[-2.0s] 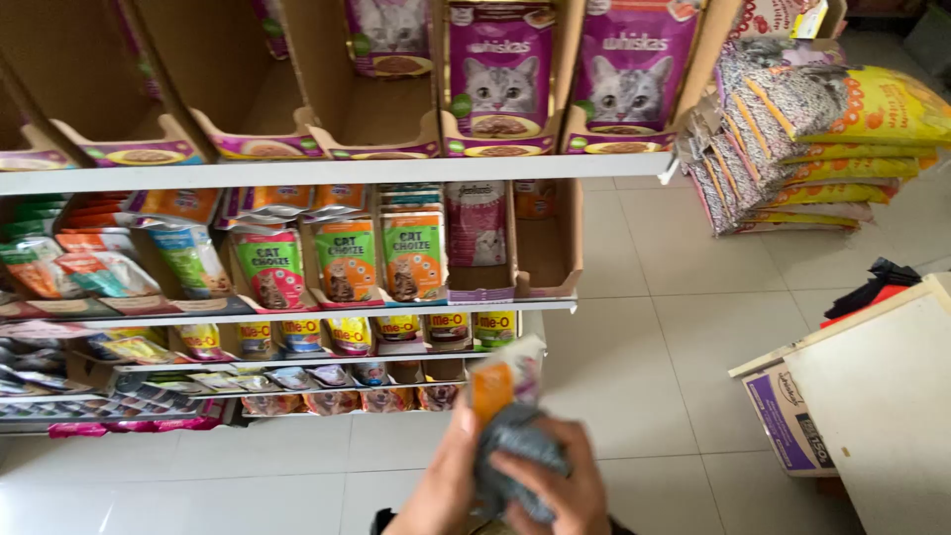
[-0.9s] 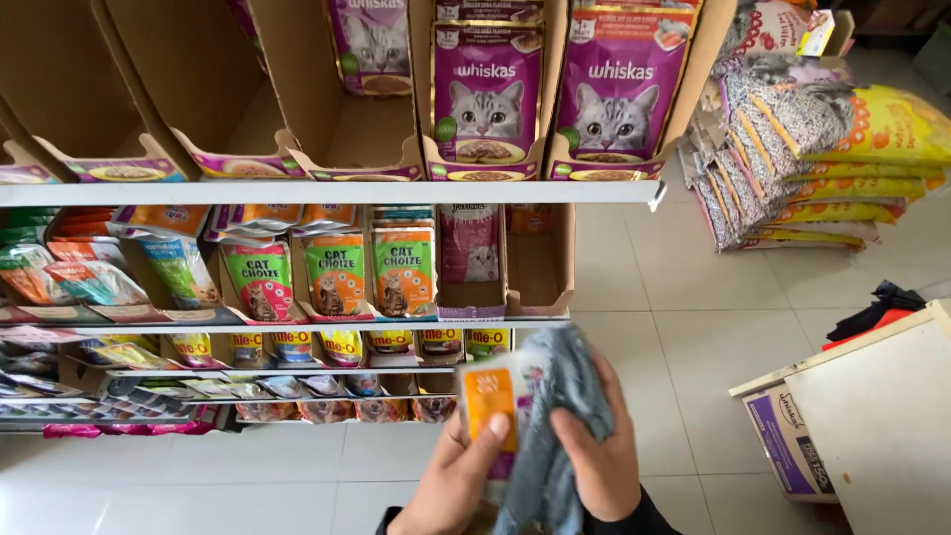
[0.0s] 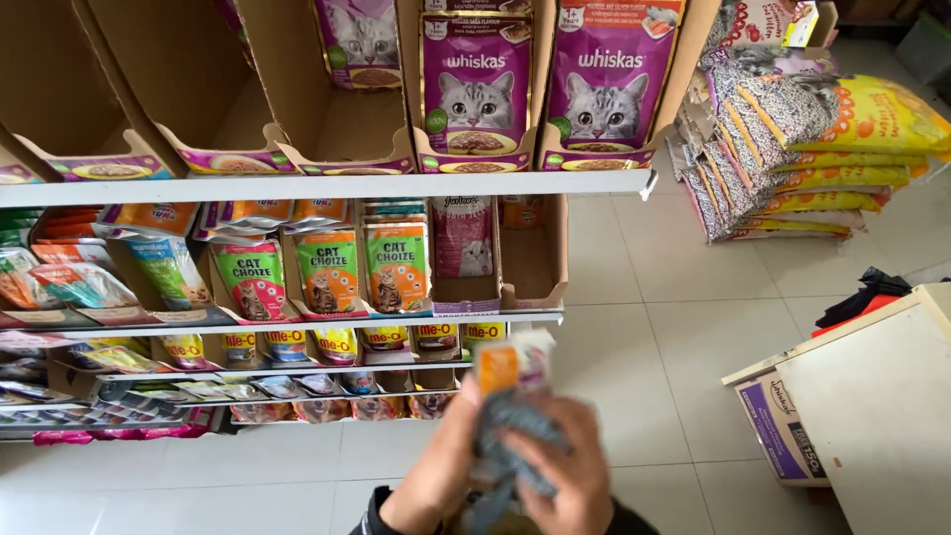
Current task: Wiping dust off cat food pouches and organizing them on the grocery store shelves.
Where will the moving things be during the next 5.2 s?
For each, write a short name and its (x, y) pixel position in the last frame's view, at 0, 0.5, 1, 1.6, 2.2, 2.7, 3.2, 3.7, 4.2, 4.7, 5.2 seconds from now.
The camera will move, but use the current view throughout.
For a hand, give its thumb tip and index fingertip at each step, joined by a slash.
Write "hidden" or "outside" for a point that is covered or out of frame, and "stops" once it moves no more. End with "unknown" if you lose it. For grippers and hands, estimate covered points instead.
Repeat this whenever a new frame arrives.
blue-grey cleaning cloth: (514, 446) (494, 383) (596, 505) (490, 457) (469, 454) (445, 387) (477, 395) (765, 322) (643, 396) (525, 429) (526, 422)
white-orange Ori Cat pouch: (513, 383) (521, 455) (542, 465) (538, 239) (532, 221) (527, 209) stops
white-orange Ori Cat pouch: (250, 214) (250, 214) (250, 214) (250, 214) (250, 214) (250, 214) (251, 209) (271, 228) (535, 377) (542, 352) (539, 365)
left hand: (473, 384)/(516, 400) (498, 424)/(528, 427) (530, 432)/(547, 454) (457, 395)/(502, 419) (437, 394)/(482, 408) (411, 367)/(440, 334) (297, 216)/(231, 197) (307, 242)/(267, 212) (526, 436)/(517, 354) (448, 353)/(517, 329) (457, 364)/(502, 321)
right hand: (522, 465)/(506, 430) (542, 407)/(506, 410) (549, 435)/(554, 436) (559, 230)/(550, 221) (519, 206)/(531, 190) (444, 421)/(449, 327) (490, 424)/(491, 356) (616, 368)/(671, 303) (644, 424)/(671, 341) (532, 448)/(502, 424) (533, 440)/(521, 429)

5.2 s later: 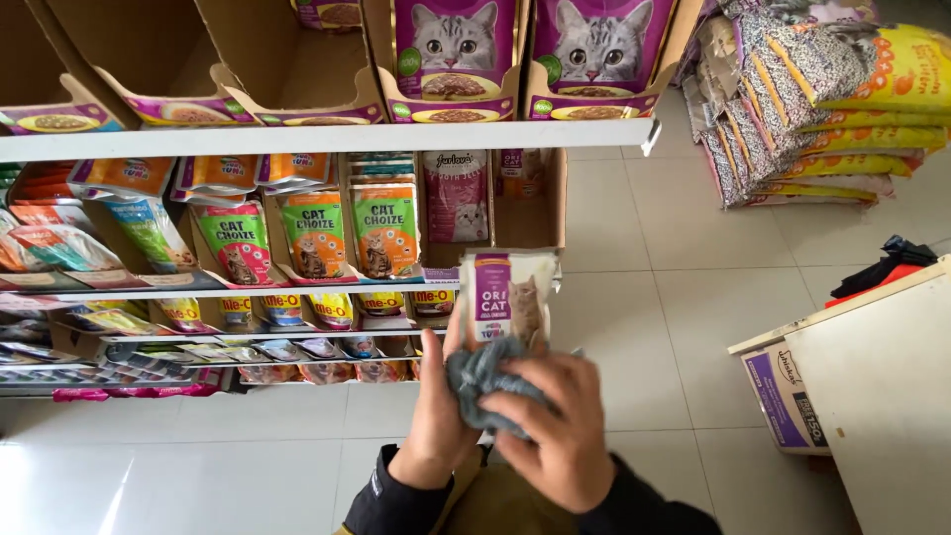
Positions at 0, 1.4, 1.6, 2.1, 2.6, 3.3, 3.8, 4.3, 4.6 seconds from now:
blue-grey cleaning cloth: (498, 386) (489, 416) (558, 333) (518, 357) (512, 402) (552, 359) (516, 398) (596, 359) (500, 408)
white-orange Ori Cat pouch: (508, 327) (461, 330) (514, 391) (505, 376) (518, 346) (502, 393) (489, 364) (473, 379) (478, 357)
left hand: (428, 326)/(481, 283) (409, 349)/(481, 298) (477, 382)/(524, 330) (445, 369)/(508, 364) (461, 365)/(513, 346) (480, 377)/(523, 343) (472, 358)/(525, 328) (499, 378)/(473, 336) (446, 341)/(461, 318)
right hand: (504, 405)/(492, 393) (492, 451)/(494, 400) (547, 352)/(554, 303) (524, 402)/(505, 356) (526, 430)/(506, 395) (551, 378)/(547, 336) (512, 432)/(515, 382) (613, 362)/(615, 321) (500, 449)/(486, 402)

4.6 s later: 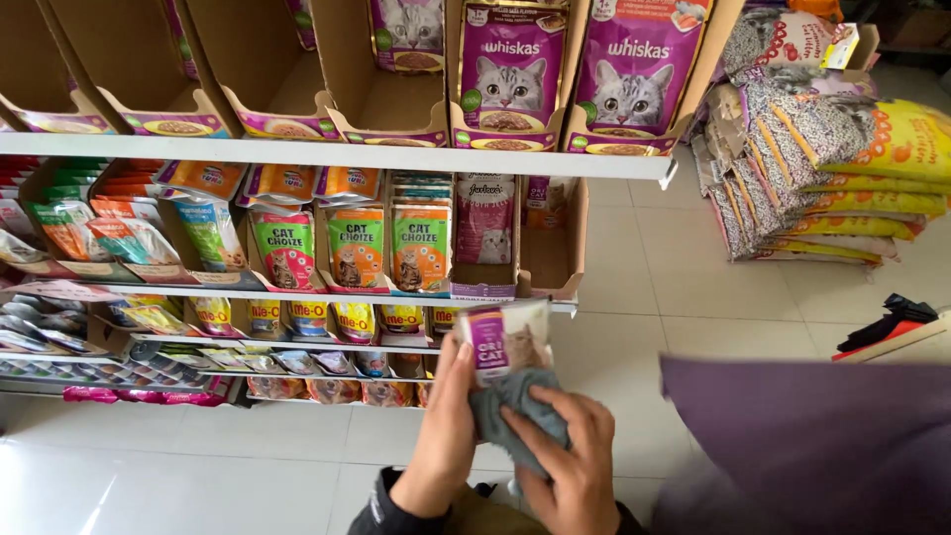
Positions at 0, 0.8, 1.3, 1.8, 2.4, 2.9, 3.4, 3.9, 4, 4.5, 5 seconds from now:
blue-grey cleaning cloth: (520, 416) (554, 370) (542, 379) (564, 422) (581, 427) (563, 512) (531, 472) (500, 432) (497, 433) (489, 441) (490, 444)
white-orange Ori Cat pouch: (505, 364) (521, 399) (509, 377) (509, 398) (519, 413) (517, 404) (512, 398) (554, 216) (551, 218) (537, 209) (528, 198)
left hand: (472, 351)/(484, 334) (493, 381)/(513, 347) (463, 344)/(510, 335) (498, 369)/(505, 337) (499, 386)/(501, 334) (506, 375)/(515, 352) (520, 396)/(487, 404) (495, 396)/(497, 398) (493, 399)/(495, 403) (483, 403)/(487, 409) (482, 406)/(487, 408)
right hand: (519, 455)/(507, 411) (544, 375)/(548, 337) (545, 405)/(541, 374) (575, 381)/(528, 372) (559, 384)/(522, 365) (541, 396)/(543, 349) (537, 361)/(538, 368) (588, 189)/(592, 198) (575, 183)/(582, 188) (559, 167)/(563, 157) (555, 185)/(546, 172)

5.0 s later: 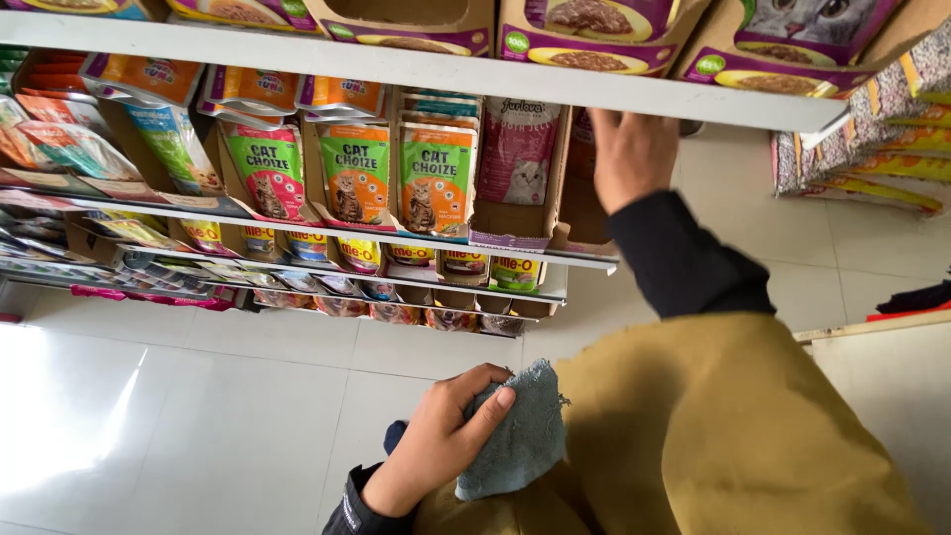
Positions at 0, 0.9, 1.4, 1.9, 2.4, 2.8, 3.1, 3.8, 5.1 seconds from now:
blue-grey cleaning cloth: (514, 434) (507, 394) (510, 363) (485, 369) (568, 363) (498, 356) (567, 281) (514, 333) (539, 291)
white-orange Ori Cat pouch: (342, 95) (342, 95) (342, 95) (355, 99) (416, 219) (508, 286) (524, 323) (549, 288) (501, 314)
left hand: (509, 392)/(513, 389) (478, 369)/(488, 346) (368, 168)/(339, 140) (383, 80)/(360, 101) (393, 256)/(397, 210) (440, 272)/(528, 288) (491, 291)/(560, 289) (425, 273)/(534, 264) (431, 281)/(511, 268)
right hand: (618, 119)/(610, 100) (554, 274)/(557, 218) (513, 383)/(540, 322) (477, 396)/(522, 335) (574, 409)/(618, 339) (468, 413)/(477, 359) (547, 323)/(563, 261) (496, 376)/(500, 325) (531, 318)/(543, 271)

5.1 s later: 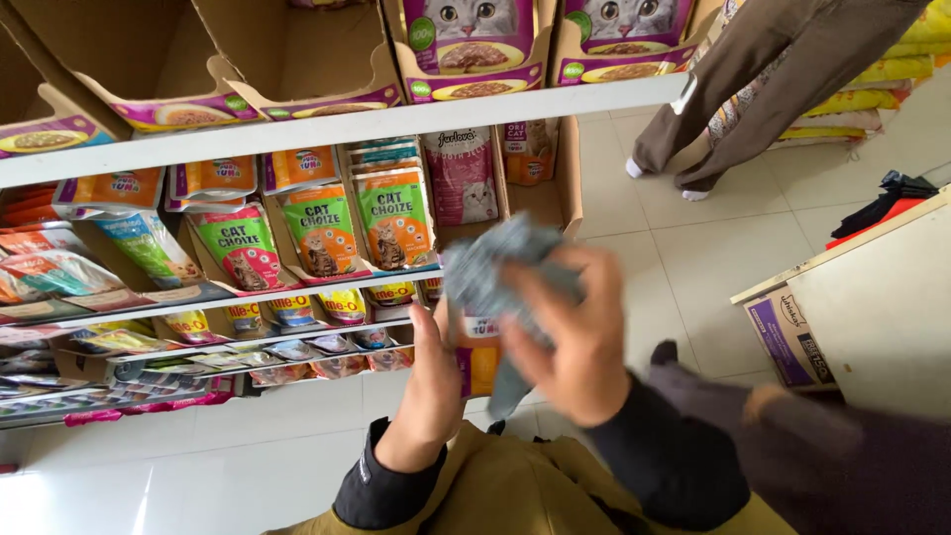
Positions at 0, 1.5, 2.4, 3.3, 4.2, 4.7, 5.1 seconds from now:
blue-grey cleaning cloth: (508, 290) (593, 282) (512, 328) (533, 310) (515, 370) (502, 395) (534, 328)
white-orange Ori Cat pouch: (483, 320) (509, 324) (507, 305) (476, 298) (441, 279) (427, 264) (427, 268)
left hand: (414, 308)/(484, 279) (498, 323)/(508, 298) (451, 317)/(503, 297) (451, 310)/(488, 271) (394, 276)/(452, 239) (393, 290)/(429, 256) (391, 290)/(426, 248)
right hand: (508, 315)/(507, 271) (608, 262)/(581, 240) (518, 348)/(516, 302) (530, 330)/(538, 279) (512, 393)/(500, 353) (497, 395)/(482, 330) (532, 347)/(521, 299)

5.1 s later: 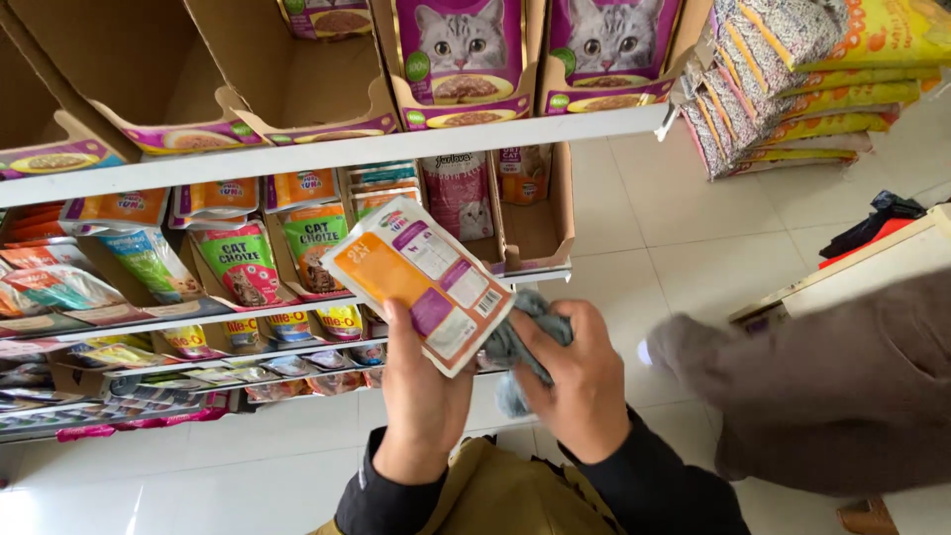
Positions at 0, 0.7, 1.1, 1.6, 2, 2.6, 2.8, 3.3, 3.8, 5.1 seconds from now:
blue-grey cleaning cloth: (528, 342) (486, 463) (496, 505) (473, 470) (464, 466) (477, 459) (474, 457) (466, 449) (498, 441) (521, 319)
white-orange Ori Cat pouch: (422, 282) (495, 364) (530, 420) (534, 201) (515, 174) (526, 175) (525, 179) stops
left hand: (387, 305)/(422, 263) (457, 343)/(505, 350) (495, 381)/(531, 428) (442, 381)/(502, 425) (424, 387)/(487, 427) (445, 380)/(504, 421) (437, 381)/(496, 422) (436, 384)/(486, 394) (458, 423)/(468, 408) (294, 216)/(312, 197)
right hand: (526, 361)/(514, 313) (486, 426)/(491, 351) (554, 356)/(554, 353) (561, 181)/(546, 177) (529, 177)/(529, 148) (533, 222)/(521, 191) (530, 230)/(519, 186) (499, 287)/(485, 274) (509, 444)/(495, 400) (523, 348)/(565, 267)

